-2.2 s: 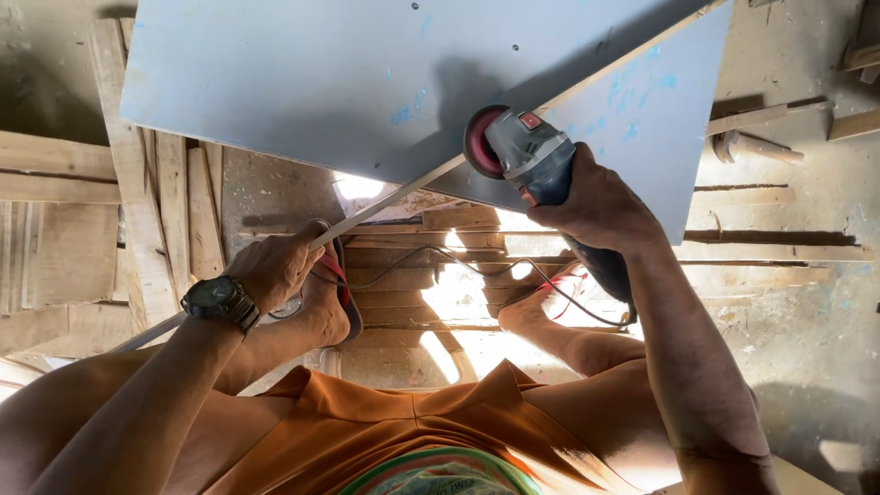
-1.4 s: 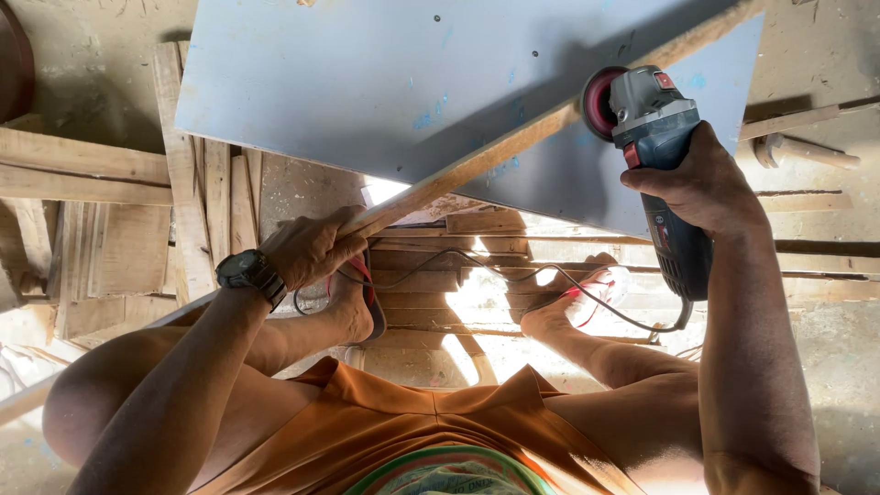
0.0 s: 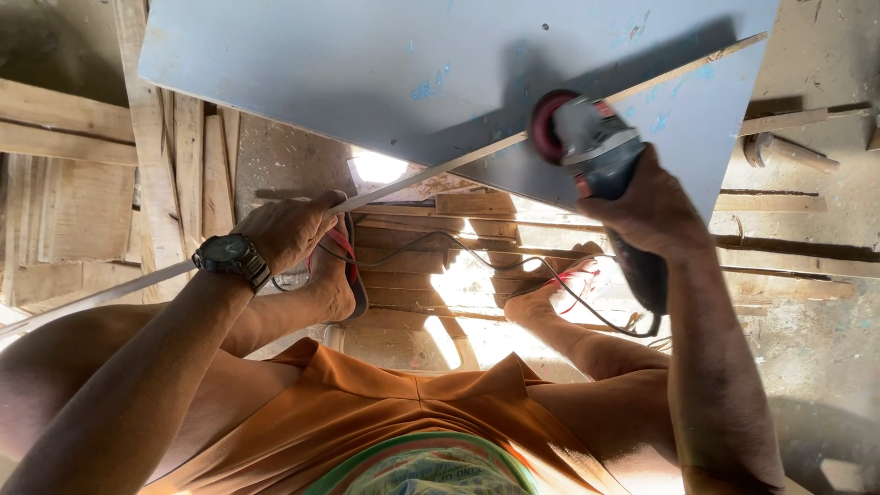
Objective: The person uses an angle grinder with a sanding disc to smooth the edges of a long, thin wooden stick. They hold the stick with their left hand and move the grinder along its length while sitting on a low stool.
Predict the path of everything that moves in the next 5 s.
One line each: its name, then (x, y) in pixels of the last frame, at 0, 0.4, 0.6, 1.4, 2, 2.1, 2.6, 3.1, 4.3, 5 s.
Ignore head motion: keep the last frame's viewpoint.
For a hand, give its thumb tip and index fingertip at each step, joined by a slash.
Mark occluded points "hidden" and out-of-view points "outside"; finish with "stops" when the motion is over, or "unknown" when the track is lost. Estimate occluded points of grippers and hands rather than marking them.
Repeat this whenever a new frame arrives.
blue corded angle grinder: (613, 182) (676, 149) (631, 169) (681, 136) (641, 157) (615, 173) (662, 145) (664, 146) (723, 89) (764, 133)
long thin wooden stick: (366, 199) (370, 194) (367, 194) (367, 202) (359, 199) (358, 201) (354, 208) (349, 204) stops
left hand: (333, 222)/(338, 211) (321, 227)/(332, 213) (323, 224)/(330, 209) (312, 243)/(331, 206) (302, 239)/(316, 212) (297, 242)/(309, 223) (295, 249)/(296, 243) (293, 240)/(295, 238) (292, 244)/(290, 234) (301, 239)/(295, 234)
right hand: (576, 203)/(623, 165) (637, 166)/(674, 130) (596, 196)/(636, 147) (642, 149)/(670, 120) (608, 179)/(653, 134) (584, 198)/(627, 157) (618, 163)/(668, 127) (614, 161)/(663, 129) (683, 100)/(707, 77) (721, 143)/(748, 113)

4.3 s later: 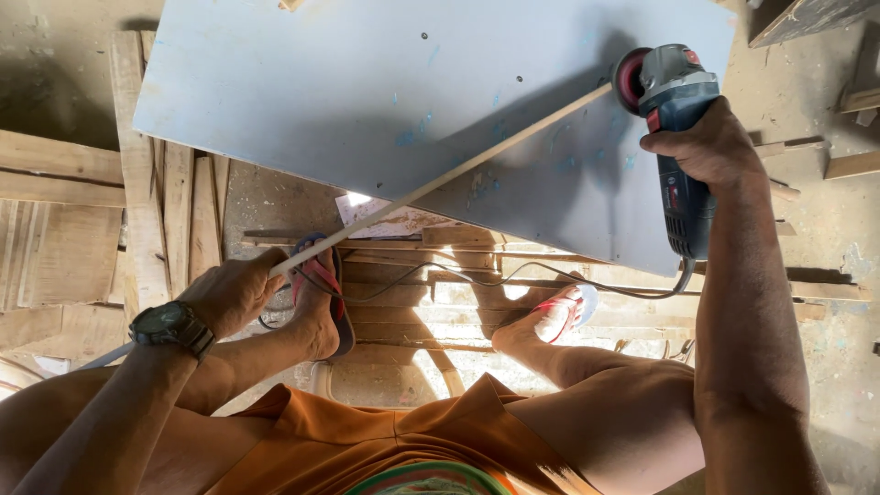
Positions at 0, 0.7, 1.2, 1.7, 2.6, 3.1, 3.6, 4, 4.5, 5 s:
blue corded angle grinder: (681, 138) (718, 178) (669, 182) (682, 158) (698, 167) (696, 163) (691, 160) (711, 166) (736, 231) (691, 267)
long thin wooden stick: (335, 238) (334, 239) (327, 253) (331, 252) (331, 253) (330, 251) (331, 252) (330, 253) (328, 240) (312, 252)
left hand: (279, 286)/(277, 276) (288, 281)/(282, 276) (277, 292)/(268, 289) (280, 294)/(275, 286) (278, 294)/(269, 290) (281, 292)/(271, 284) (284, 290)/(272, 285) (280, 293)/(270, 298) (288, 284)/(255, 307) (271, 294)/(261, 296)
right hand: (645, 147)/(666, 126) (681, 187)/(703, 160) (640, 192)/(670, 164) (649, 161)/(678, 144) (663, 168)/(686, 158) (661, 168)/(699, 147) (656, 169)/(668, 156) (674, 169)/(691, 153) (698, 237)/(722, 201) (655, 268)/(688, 245)

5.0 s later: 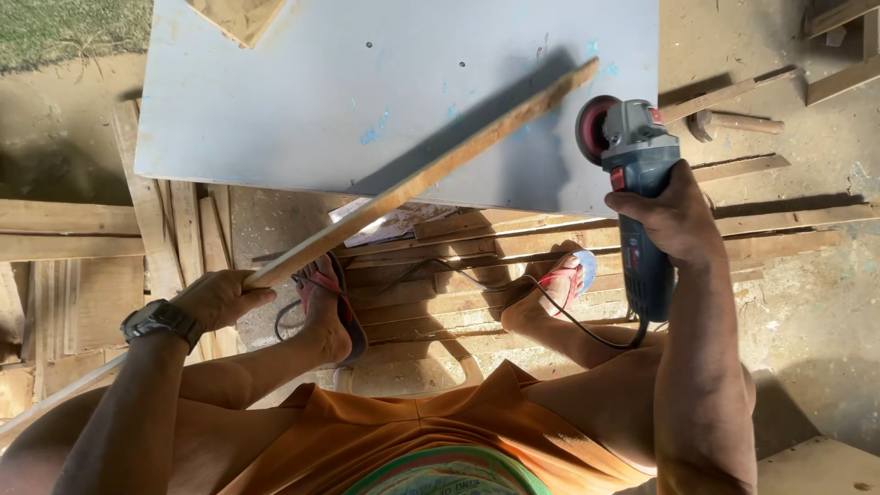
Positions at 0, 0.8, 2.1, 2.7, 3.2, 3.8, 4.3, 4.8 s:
blue corded angle grinder: (642, 190) (632, 181) (632, 170) (626, 172) (633, 165) (620, 170) (633, 162) (630, 169)
long thin wooden stick: (305, 253) (302, 274) (311, 281) (314, 277) (311, 283) stops
left hand: (273, 295)/(266, 299) (247, 308)/(246, 311) (251, 320)/(251, 330) stops
right hand: (608, 198)/(636, 172) (603, 187)/(633, 169) (600, 180)/(642, 154) (595, 184)/(633, 156) (601, 178)/(630, 142) (589, 183)/(625, 149) (599, 174)/(633, 147) (599, 181)/(625, 127)

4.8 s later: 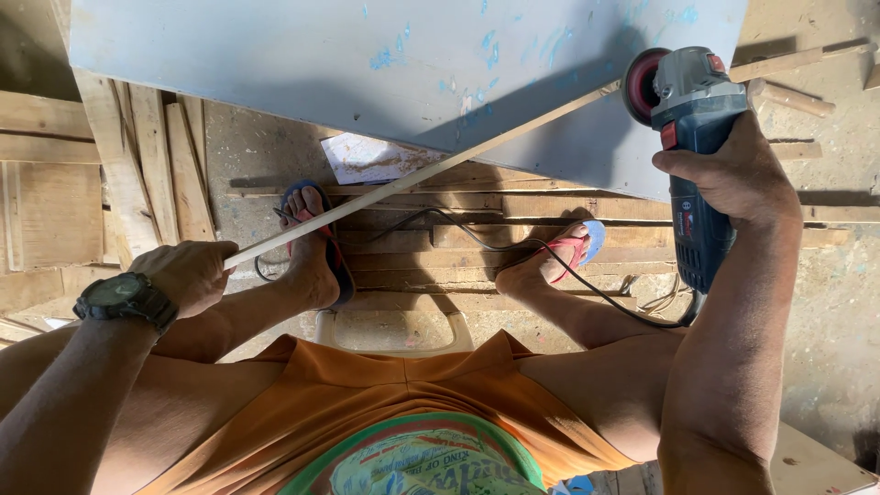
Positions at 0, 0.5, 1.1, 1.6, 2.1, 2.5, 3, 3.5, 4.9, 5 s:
blue corded angle grinder: (698, 151) (697, 152) (696, 153) (695, 151) (697, 150) (709, 146) (729, 156) (702, 148) (679, 149) (694, 148)
right hand: (660, 161)/(704, 95) (660, 161)/(696, 114) (662, 161)/(707, 116) (661, 163)/(707, 132) (662, 162)/(709, 128) (675, 156)/(723, 117) (693, 165)/(734, 130) (669, 160)/(719, 129) (643, 165)/(697, 132) (661, 160)/(714, 115)

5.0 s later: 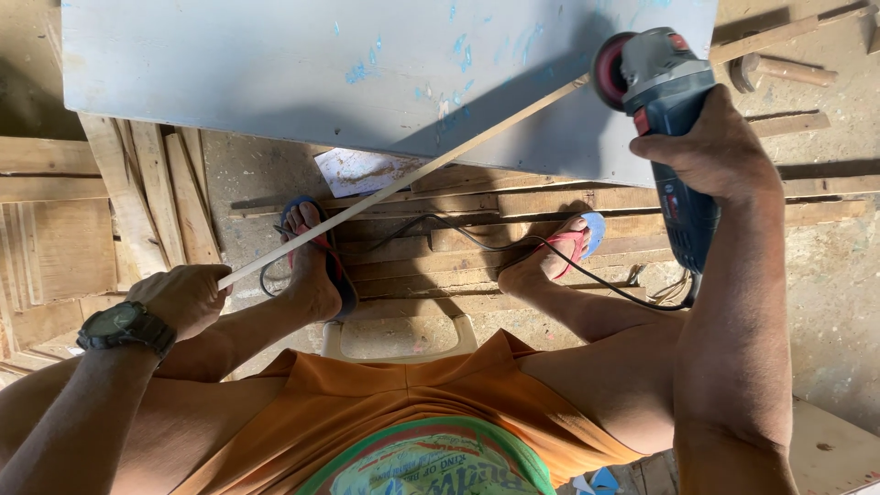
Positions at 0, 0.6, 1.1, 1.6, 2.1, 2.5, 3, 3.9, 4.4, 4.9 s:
blue corded angle grinder: (671, 132) (680, 132) (714, 120) (748, 114) (680, 144) (640, 160) (615, 158) (562, 178) (621, 129) (604, 148)
long thin wooden stick: (293, 243) (292, 244) (295, 241) (296, 217) (286, 214) (289, 201) (297, 197) (319, 208) (316, 212) (310, 203)
left hand: (228, 284)/(229, 300) (227, 284)/(226, 301) (229, 285)/(230, 292) (263, 271)/(234, 271) (280, 252)/(248, 220) (272, 221)/(270, 229) (262, 216)/(257, 252) (289, 241)/(279, 234) (290, 242)/(287, 230) (289, 229)/(282, 222)
right hand: (638, 148)/(690, 98) (647, 146)/(695, 88) (675, 129)/(712, 106) (702, 115)/(739, 87) (643, 152)/(677, 122) (601, 169)/(653, 141) (578, 177)/(630, 144) (535, 199)/(582, 162) (585, 153)/(640, 99) (572, 180)/(613, 120)

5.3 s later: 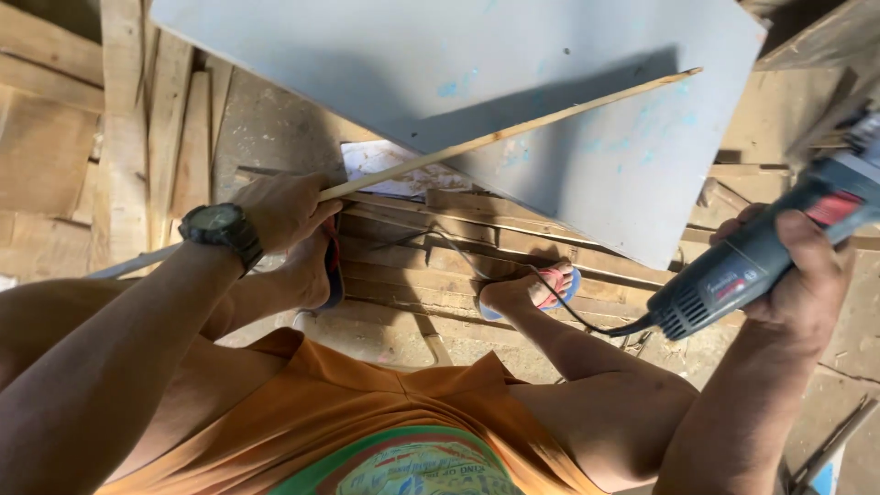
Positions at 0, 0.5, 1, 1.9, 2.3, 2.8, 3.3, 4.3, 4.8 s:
blue corded angle grinder: (777, 241) (692, 212) (609, 213) (643, 197) (591, 209) (651, 188) (625, 195) (707, 169) (722, 168)
long thin wooden stick: (357, 184) (368, 191) (377, 194) (382, 195) (381, 192) (377, 198) (373, 197) (367, 200) (366, 201)
left hand: (341, 206)/(332, 202) (351, 207)/(357, 190) (352, 211)/(341, 203) (350, 215)/(334, 209) (343, 213)/(330, 205) (340, 216)/(323, 210) (330, 216)/(320, 211) (326, 220)/(319, 217) (314, 226)/(315, 216)
right hand: (784, 223)/(789, 193) (651, 228)/(683, 189) (581, 227)/(622, 197) (610, 211)/(657, 182) (567, 218)/(607, 191) (619, 201)/(660, 167) (598, 213)/(638, 175) (674, 173)/(708, 156) (690, 170)/(714, 157)

